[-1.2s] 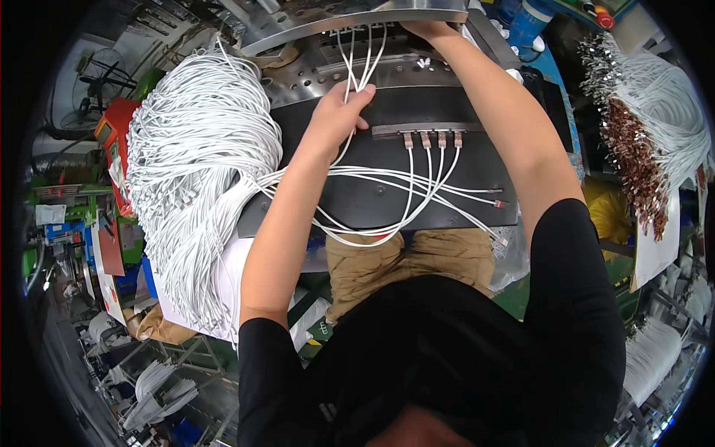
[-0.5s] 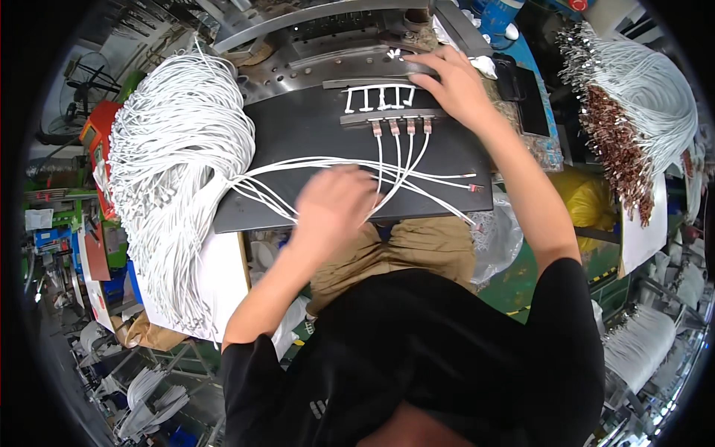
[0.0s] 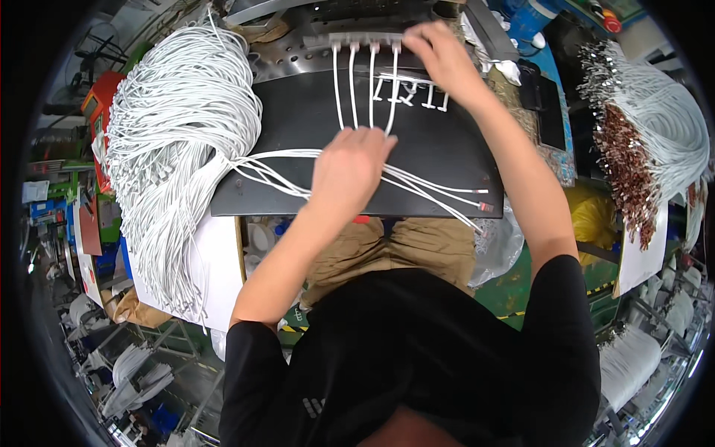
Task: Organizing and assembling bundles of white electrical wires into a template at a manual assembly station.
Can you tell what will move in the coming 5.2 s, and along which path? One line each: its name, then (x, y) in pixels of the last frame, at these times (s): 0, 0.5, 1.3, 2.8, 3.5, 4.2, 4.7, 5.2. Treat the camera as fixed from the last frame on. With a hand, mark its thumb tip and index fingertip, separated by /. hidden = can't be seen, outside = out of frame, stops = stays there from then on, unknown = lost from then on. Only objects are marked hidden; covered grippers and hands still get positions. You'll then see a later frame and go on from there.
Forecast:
small bunch of white cables: (364, 117) (362, 24) (355, 66) (329, 91) stops
small bunch of white cables: (419, 187) (419, 187) (419, 187) (419, 187) (419, 187) (423, 175) (387, 128) (436, 138)
left hand: (388, 147)/(372, 150) (388, 39)/(374, 47) (349, 27)/(343, 6) (275, 209)/(290, 215) (265, 203)/(281, 207) (423, 179)/(422, 146) (282, 121)/(285, 110) (389, 139)/(372, 135)
right hand: (411, 44)/(410, 37) outside (370, 23)/(381, 7) (454, 221)/(448, 222) (450, 206)/(440, 206) (426, 118)/(418, 101) (516, 244)/(516, 243) (470, 139)/(470, 119)

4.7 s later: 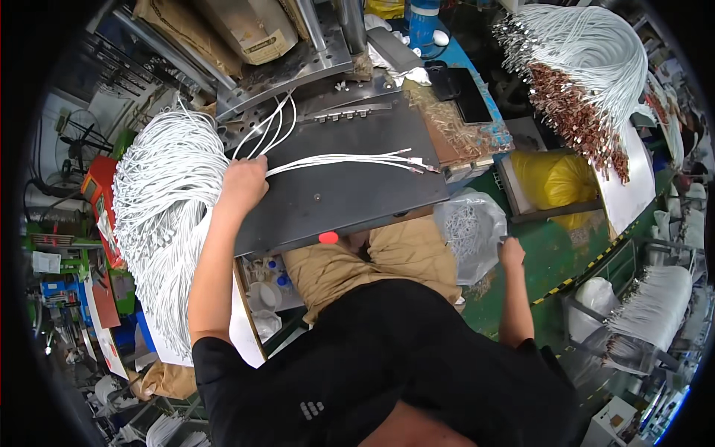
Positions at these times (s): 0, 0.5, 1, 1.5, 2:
small bunch of white cables: (335, 160) (359, 147) (333, 237) (336, 189) (333, 197)
left hand: (255, 178)/(255, 168) (333, 166)/(322, 168) (358, 193)/(368, 197) (339, 138)/(343, 135) (355, 151)/(358, 156)
right hand: (499, 230)/(499, 230) (395, 143)/(389, 127) (352, 150)/(341, 143) (362, 132)/(356, 116) (364, 121)/(353, 125)

